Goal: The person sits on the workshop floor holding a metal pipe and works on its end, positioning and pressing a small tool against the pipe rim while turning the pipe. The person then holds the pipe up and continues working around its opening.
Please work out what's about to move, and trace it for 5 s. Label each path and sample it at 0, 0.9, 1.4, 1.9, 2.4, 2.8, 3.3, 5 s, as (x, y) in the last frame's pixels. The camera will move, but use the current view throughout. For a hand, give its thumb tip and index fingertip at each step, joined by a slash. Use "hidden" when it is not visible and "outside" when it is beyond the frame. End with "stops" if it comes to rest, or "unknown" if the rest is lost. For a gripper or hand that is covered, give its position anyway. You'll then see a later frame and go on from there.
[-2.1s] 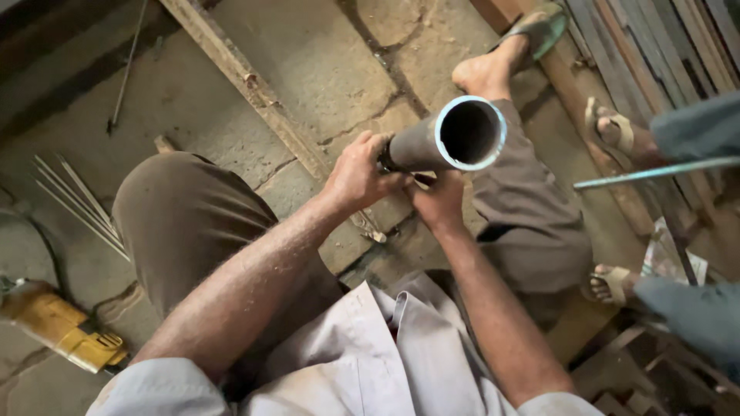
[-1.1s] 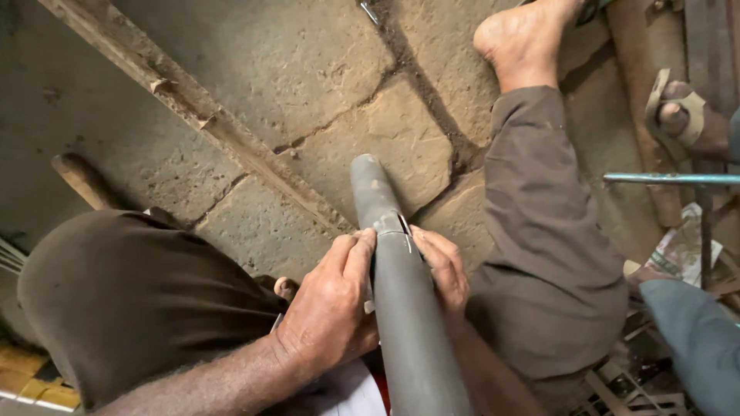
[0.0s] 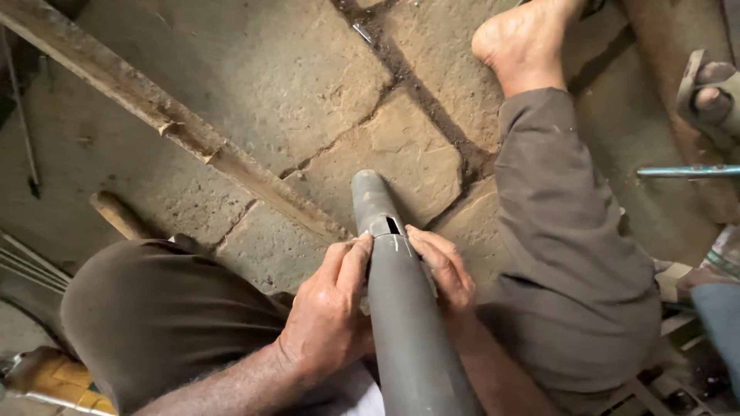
long grey metal pipe: (414, 335) (421, 263) (412, 224) (418, 211) (432, 215) (430, 224) (425, 218) (442, 384)
left hand: (387, 314)/(368, 233) (354, 272)/(388, 222) (360, 267)/(376, 228) (369, 264)/(379, 215) (378, 266)/(388, 219) (375, 267)/(385, 223) (372, 265)/(374, 223) (386, 377)/(372, 268)
right hand: (404, 269)/(416, 234) (388, 268)/(399, 232) (361, 266)/(394, 233) (366, 257)/(399, 225) (383, 256)/(397, 228) (377, 267)/(404, 234) (373, 266)/(406, 229) unknown

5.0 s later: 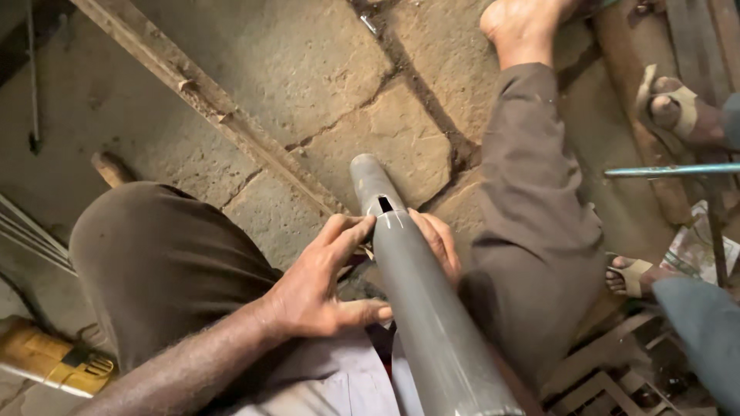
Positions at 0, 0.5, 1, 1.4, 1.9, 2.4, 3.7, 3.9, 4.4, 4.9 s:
long grey metal pipe: (434, 318) (439, 304) (453, 301) (422, 223) (407, 185) (400, 190) (399, 189) (399, 188) (399, 188) (397, 181)
left hand: (382, 313)/(371, 216) (395, 307)/(379, 215) (396, 290)/(376, 202) (403, 301)/(388, 181) (403, 263)/(396, 192) (395, 252)/(394, 190) (393, 250)/(392, 189) (393, 248)/(389, 187) (393, 249)/(388, 186) (393, 245)/(388, 180)

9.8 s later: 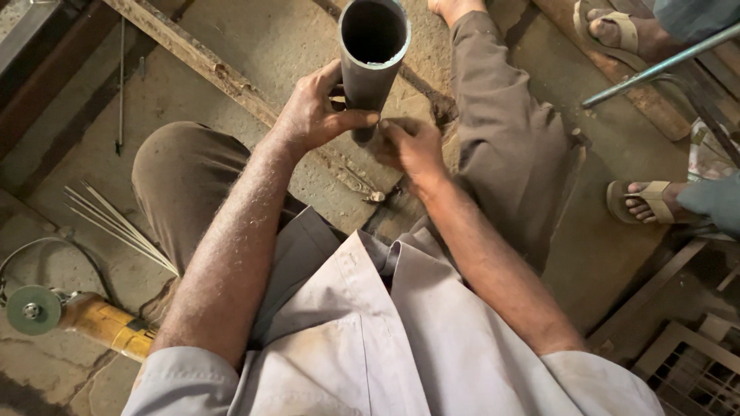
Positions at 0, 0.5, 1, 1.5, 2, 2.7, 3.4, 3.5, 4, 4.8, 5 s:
long grey metal pipe: (370, 60) (372, 59) (372, 60) (371, 58) (372, 58) (373, 55) (226, 81) (231, 80) (326, 97) (297, 158) (301, 173)
short slotted metal pipe: (363, 135) (360, 135) (359, 135) (360, 136) (362, 135) (364, 128) (377, 104) (408, 99) (632, 240) hidden hidden
left hand: (375, 120)/(365, 67) (375, 117)/(364, 68) (376, 118)/(362, 70) (376, 118)/(363, 70) (374, 120)/(363, 69) (387, 95)/(369, 17) (175, 70)/(186, 66) (194, 70)/(203, 65) (304, 74)/(306, 73) (259, 152)/(270, 148) (261, 164)/(270, 160)
right hand: (385, 124)/(377, 128) (377, 129)/(369, 136) (376, 124)/(367, 131) (375, 120)/(372, 131) (376, 140)/(374, 143) (368, 138)/(387, 114) (355, 115)/(377, 94) (389, 111)/(415, 90) (602, 241)/(656, 221) (487, 122)/(490, 101) (378, 172)/(367, 134)

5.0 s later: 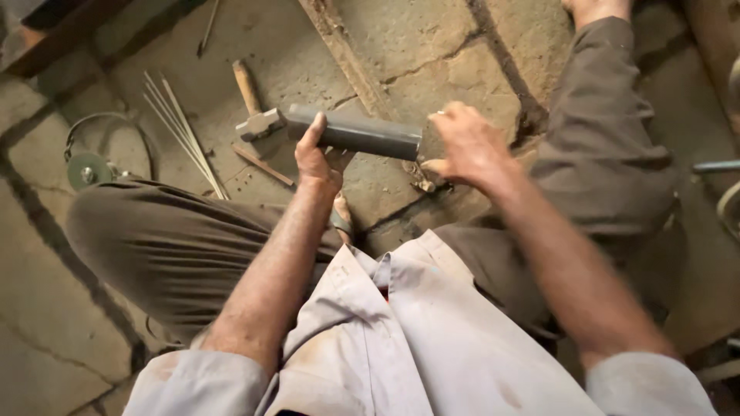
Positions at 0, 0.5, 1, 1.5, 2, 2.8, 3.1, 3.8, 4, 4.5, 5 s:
long grey metal pipe: (354, 133) (351, 140) (350, 133) (358, 140) (360, 140) (366, 146) (361, 144) (339, 130) (339, 125) (335, 119) (352, 141)
small dark metal tool: hidden hidden (416, 110) (418, 118) (420, 118) (425, 118) (423, 118) (411, 112) (408, 110) (390, 104) (403, 116)
left hand: (317, 110)/(327, 109) (332, 131)/(343, 150) (350, 156)/(341, 129) (349, 160)/(347, 141) (358, 170)/(350, 145) (364, 178)/(355, 149) (360, 175)/(352, 145) (342, 149)/(334, 121) (340, 144)/(335, 124) (342, 153)/(324, 112) (355, 172)/(354, 141)
right hand: (433, 162)/(437, 116) (413, 158)/(412, 122) (415, 126)/(402, 91) (412, 133)/(399, 94) (408, 131)/(401, 95) (415, 136)/(403, 99) (412, 134)/(402, 100) (403, 128)/(395, 91) (401, 119)/(391, 89) (391, 111)/(377, 86) (396, 121)/(397, 112)

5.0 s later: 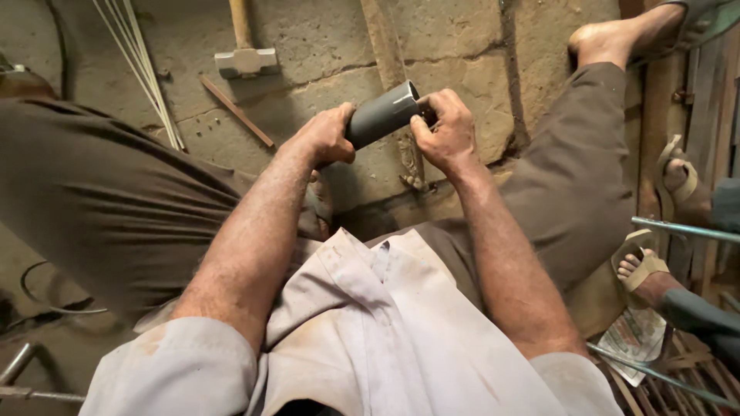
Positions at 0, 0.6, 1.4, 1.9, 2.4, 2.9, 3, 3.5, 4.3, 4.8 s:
small dark metal tool: (425, 113) (431, 114) (469, 137) (442, 166) (430, 170) (431, 190) (431, 194) (464, 143) (437, 110) (445, 124)
left hand: (351, 154)/(356, 119) (351, 161)/(348, 120) (273, 77)/(249, 64) (235, 4)/outside (164, 159)/(166, 166) (200, 213)/(180, 209) (201, 229)/(181, 224) (93, 124)/(47, 93) (353, 146)/(345, 115) (363, 160)/(351, 125)
right hand: (417, 116)/(421, 106) (416, 117)/(422, 107) (455, 140)/(455, 123) (436, 166)/(429, 157) (427, 177)/(419, 172) (436, 189)/(428, 183) (434, 204)/(427, 198) (454, 142)/(447, 136) (421, 112)/(425, 106) (432, 122)/(430, 109)

